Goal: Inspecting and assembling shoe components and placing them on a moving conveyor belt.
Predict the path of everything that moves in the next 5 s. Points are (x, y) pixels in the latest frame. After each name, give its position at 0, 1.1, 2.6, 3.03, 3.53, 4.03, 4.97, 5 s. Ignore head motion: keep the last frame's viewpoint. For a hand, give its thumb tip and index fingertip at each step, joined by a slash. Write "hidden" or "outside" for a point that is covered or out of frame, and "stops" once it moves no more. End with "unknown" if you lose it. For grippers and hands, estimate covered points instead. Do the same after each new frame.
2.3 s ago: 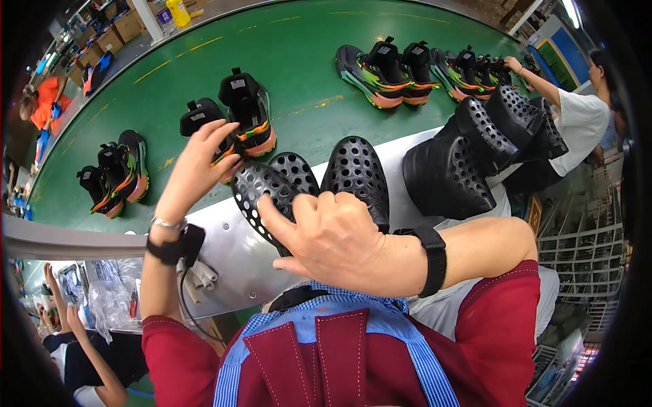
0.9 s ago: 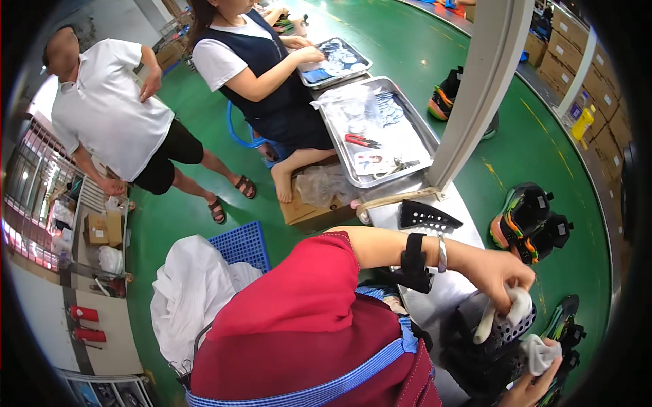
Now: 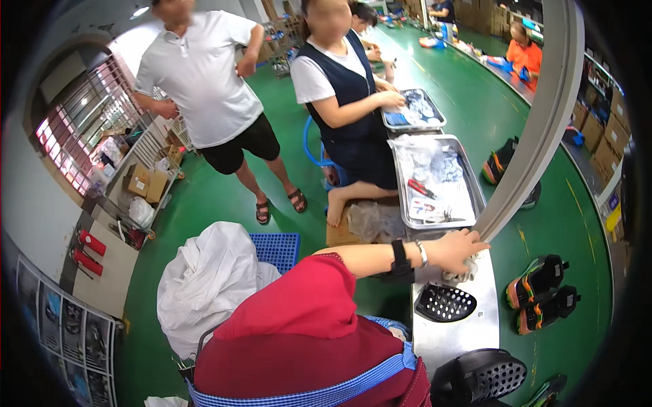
white work glove: (461, 271) (471, 261) hidden hidden hidden hidden hidden hidden
black perforated shoe insert: (445, 303) (452, 299) (467, 383) stops
left hand: (464, 274)/(482, 250) (444, 303)/(459, 299) unknown

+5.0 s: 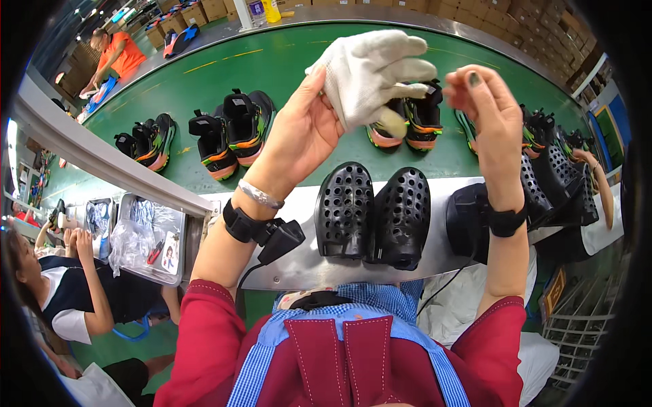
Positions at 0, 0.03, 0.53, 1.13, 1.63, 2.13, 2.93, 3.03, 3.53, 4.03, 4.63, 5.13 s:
white work glove with stained fingertips: (369, 77) (368, 77) (389, 65) (413, 49) (396, 65) (422, 67) (406, 69) (395, 62) (391, 59) (367, 61) (387, 58) (362, 61)
left hand: (317, 67)/(351, 57) (318, 65)/(352, 55) (374, 68)/(395, 59) (425, 75)/(440, 67) (415, 73)/(416, 47) (405, 60)/(424, 53) (408, 64)/(415, 48) (397, 64)/(397, 48) (388, 36)/(399, 19) (339, 14)/(351, 10) (404, 35)/(407, 24) (389, 63)/(389, 41)
right hand: (453, 81)/(442, 75) (456, 82)/(444, 75) (391, 112)/(403, 103) (421, 90)/(432, 88) (402, 114)/(412, 112) (410, 100)/(417, 93) (407, 102)/(410, 101) (403, 103)/(405, 102) (382, 112)/(393, 108) (403, 97)/(407, 81) (402, 134)/(410, 129) (417, 109)/(421, 107)

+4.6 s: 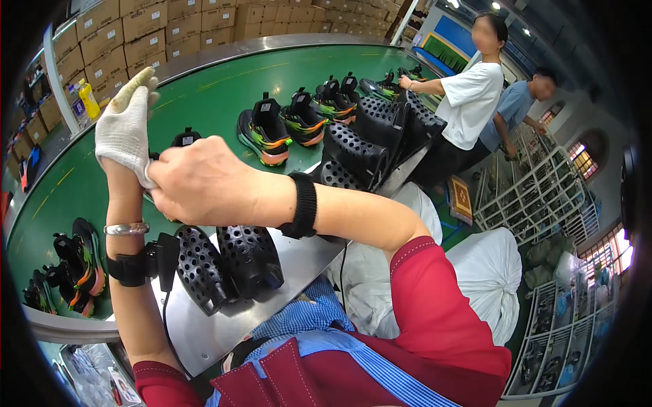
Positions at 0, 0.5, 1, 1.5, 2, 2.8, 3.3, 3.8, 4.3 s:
white work glove with stained fingertips: (125, 127) (125, 136) (118, 183) (111, 337) (110, 309) (185, 172) (200, 173) (184, 176) (191, 139)
white work glove: hidden hidden hidden (145, 322) (122, 279) (239, 143) (252, 140) (229, 131) (261, 121)
left hand: (142, 89)/(147, 75) (147, 124)/(144, 99) (143, 149)/(142, 135) (110, 312)/(107, 309) (118, 279)/(121, 267) (215, 139)/(232, 129) (239, 159)/(236, 155) (210, 131)/(228, 129) (232, 111)/(232, 103)
right hand: (160, 196)/(170, 185) (159, 164)/(166, 157) (173, 245)/(174, 233) (263, 192)/(253, 185) (243, 207)/(243, 200) (256, 140)/(238, 124) (245, 133)/(243, 125) (257, 126)/(228, 123) (291, 112)/(257, 110)

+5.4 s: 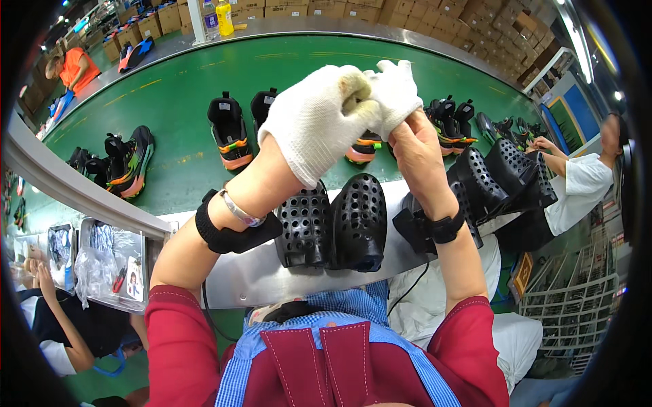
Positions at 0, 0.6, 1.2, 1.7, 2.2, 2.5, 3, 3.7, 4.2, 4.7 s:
white work glove with stained fingertips: (316, 120) (294, 129) (297, 128) (287, 126) (297, 128) (289, 137) (285, 131) (298, 142) (338, 139) (299, 137)
white work glove: (393, 96) (350, 117) (353, 112) (347, 131) (370, 119) (356, 103) (346, 99) (360, 120) (383, 119) (366, 116)
left hand: (368, 109)/(365, 89) (330, 99)/(342, 98) (343, 107)/(346, 106) (332, 106)/(336, 106) (324, 92)/(356, 86) (328, 98)/(352, 81) (328, 92)/(348, 72) (350, 101)/(371, 93) (392, 121)/(394, 109) (344, 119)/(356, 103)
right hand: (389, 114)/(383, 91) (354, 139)/(355, 109) (360, 134)/(370, 110) (368, 129)/(354, 118) (371, 108)/(354, 105) (362, 105)/(344, 103) (399, 107)/(389, 98) (410, 106)/(411, 102) (395, 130)/(395, 126) (386, 125)/(391, 121)

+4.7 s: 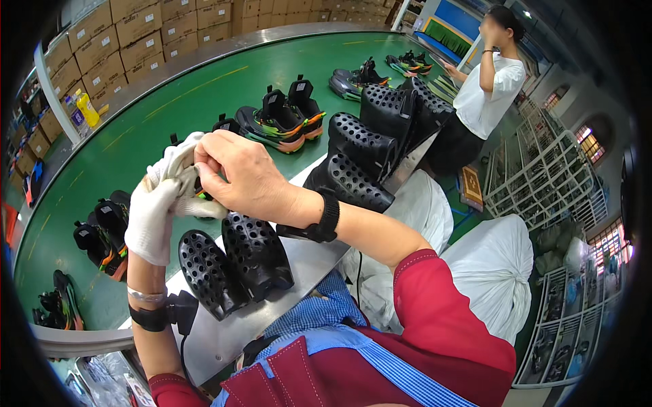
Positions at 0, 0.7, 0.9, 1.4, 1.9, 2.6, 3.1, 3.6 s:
white work glove with stained fingertips: (151, 222) (148, 234) (147, 246) (159, 231) (164, 232) (162, 232) (121, 235) (122, 223)
white work glove: (181, 173) (163, 176) (173, 182) (175, 171) (183, 175) (161, 164) (143, 182) (136, 166)
left hand: (175, 181)/(182, 157) (159, 182)/(162, 151) (164, 227)/(163, 185) (171, 183)/(180, 165) (187, 188)/(191, 154) (176, 183)/(172, 163) (148, 196)/(149, 178) (124, 176)/(138, 155)
right hand: (205, 167)/(208, 160) (178, 190)/(180, 188) (195, 181)/(192, 178) (195, 185)/(194, 179) (205, 177)/(201, 172) (193, 170)/(198, 157) (244, 129)/(243, 133) (226, 109)/(226, 119)

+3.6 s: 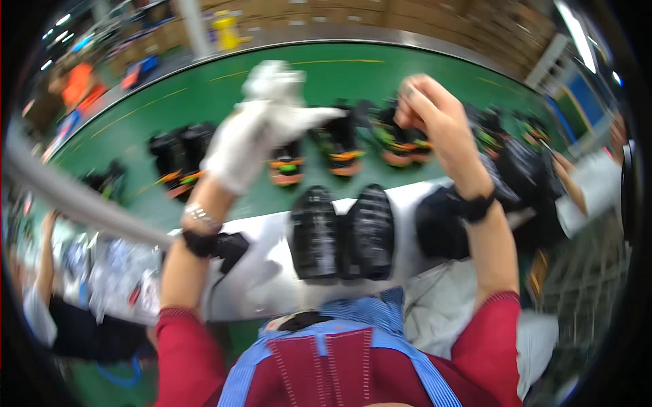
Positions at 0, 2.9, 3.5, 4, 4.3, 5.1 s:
white work glove with stained fingertips: (236, 148) (162, 167) (290, 138) (343, 142) (345, 145) (334, 141)
white work glove: (280, 100) (463, 165) (406, 164) (419, 167) (431, 171) (410, 160)
pair of black sneakers with orange and green trim: (183, 158) (175, 165) (300, 131) (293, 120) stops
left hand: (265, 103)/(283, 90) (177, 165)/(172, 170) (311, 136)/(290, 140) (394, 144)/(390, 146) (398, 143)/(394, 139) (385, 132)/(374, 123)
right hand: (402, 94)/(397, 103) (415, 195)/(414, 139) (415, 169)/(406, 157) (430, 174)/(414, 154) (402, 197)/(380, 163) (370, 173)/(364, 156)

